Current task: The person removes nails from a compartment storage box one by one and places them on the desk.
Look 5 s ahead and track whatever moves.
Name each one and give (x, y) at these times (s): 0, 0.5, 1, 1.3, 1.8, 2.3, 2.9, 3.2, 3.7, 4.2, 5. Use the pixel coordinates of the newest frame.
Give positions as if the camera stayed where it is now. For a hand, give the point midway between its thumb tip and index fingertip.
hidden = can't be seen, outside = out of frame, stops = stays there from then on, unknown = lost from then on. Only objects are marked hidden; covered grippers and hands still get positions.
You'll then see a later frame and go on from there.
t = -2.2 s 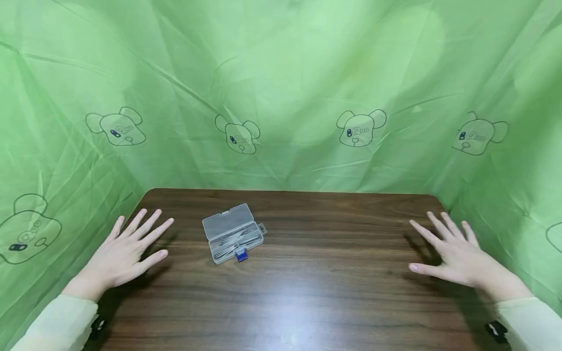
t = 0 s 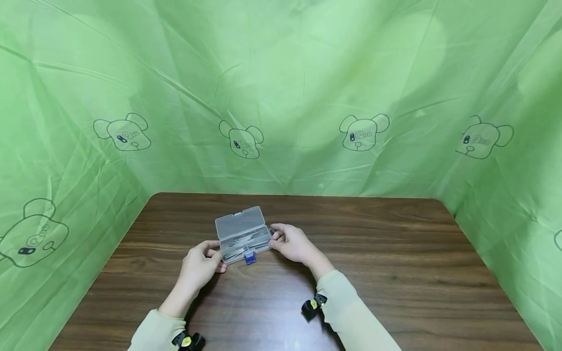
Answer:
clear plastic storage box with blue latch: (244, 239) (263, 235) (282, 234) (294, 234) (306, 237) stops
left hand: (220, 250) (239, 243) (257, 238) (269, 237) (282, 239) (284, 242) stops
right hand: (269, 236) (287, 235) (306, 238) (317, 240) (330, 246) (330, 246) (329, 248) (330, 247) (313, 231) (312, 237) (313, 241)

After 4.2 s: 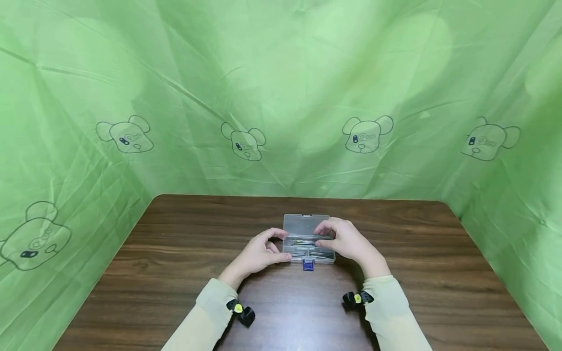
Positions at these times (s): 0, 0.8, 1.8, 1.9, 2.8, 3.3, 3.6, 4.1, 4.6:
thin metal nail: hidden hidden hidden hidden (317, 236) (344, 218) (346, 225) (343, 235) (343, 235)
right hand: (315, 241) (316, 244) (313, 246) (314, 246) (318, 238) (348, 222) (351, 229) (347, 238) (348, 239)

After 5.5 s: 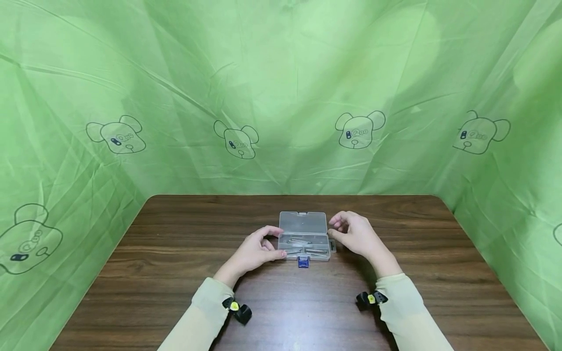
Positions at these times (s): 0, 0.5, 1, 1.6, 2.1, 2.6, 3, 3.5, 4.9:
right hand: (330, 230) (311, 233) (305, 240) (303, 244) (303, 245) (304, 246) (303, 245) (304, 241) (346, 221)

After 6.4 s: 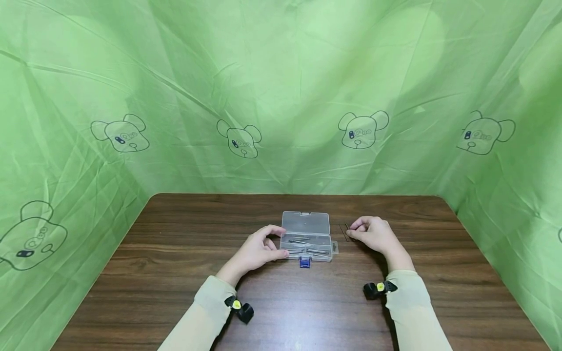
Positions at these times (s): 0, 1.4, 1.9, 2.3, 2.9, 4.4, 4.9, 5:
thin metal nail: hidden hidden hidden hidden hidden (303, 235) (323, 216) (326, 214)
right hand: (350, 232) (304, 238) (305, 243) (307, 243) (307, 245) (313, 240) (331, 220) (335, 218)

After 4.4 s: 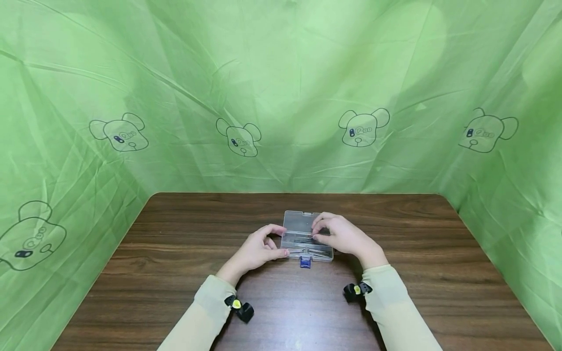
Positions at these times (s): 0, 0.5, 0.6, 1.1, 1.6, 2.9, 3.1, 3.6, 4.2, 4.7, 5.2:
thin metal nail: (303, 234) (323, 215) (327, 213) (350, 213) (362, 217) (358, 230) (358, 231) (358, 231) hidden hidden (358, 231)
right hand: (313, 239) (332, 219) (336, 217) (361, 216) (373, 222) (366, 241) (364, 239) (363, 238) (359, 227) (326, 233) (302, 236)

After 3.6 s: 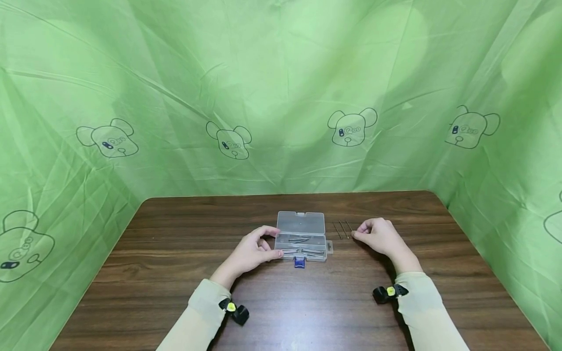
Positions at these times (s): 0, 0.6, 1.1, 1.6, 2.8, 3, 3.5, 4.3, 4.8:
right hand: (356, 236) (351, 225) (319, 233) (295, 237) (299, 245) (300, 245) (302, 246) stops

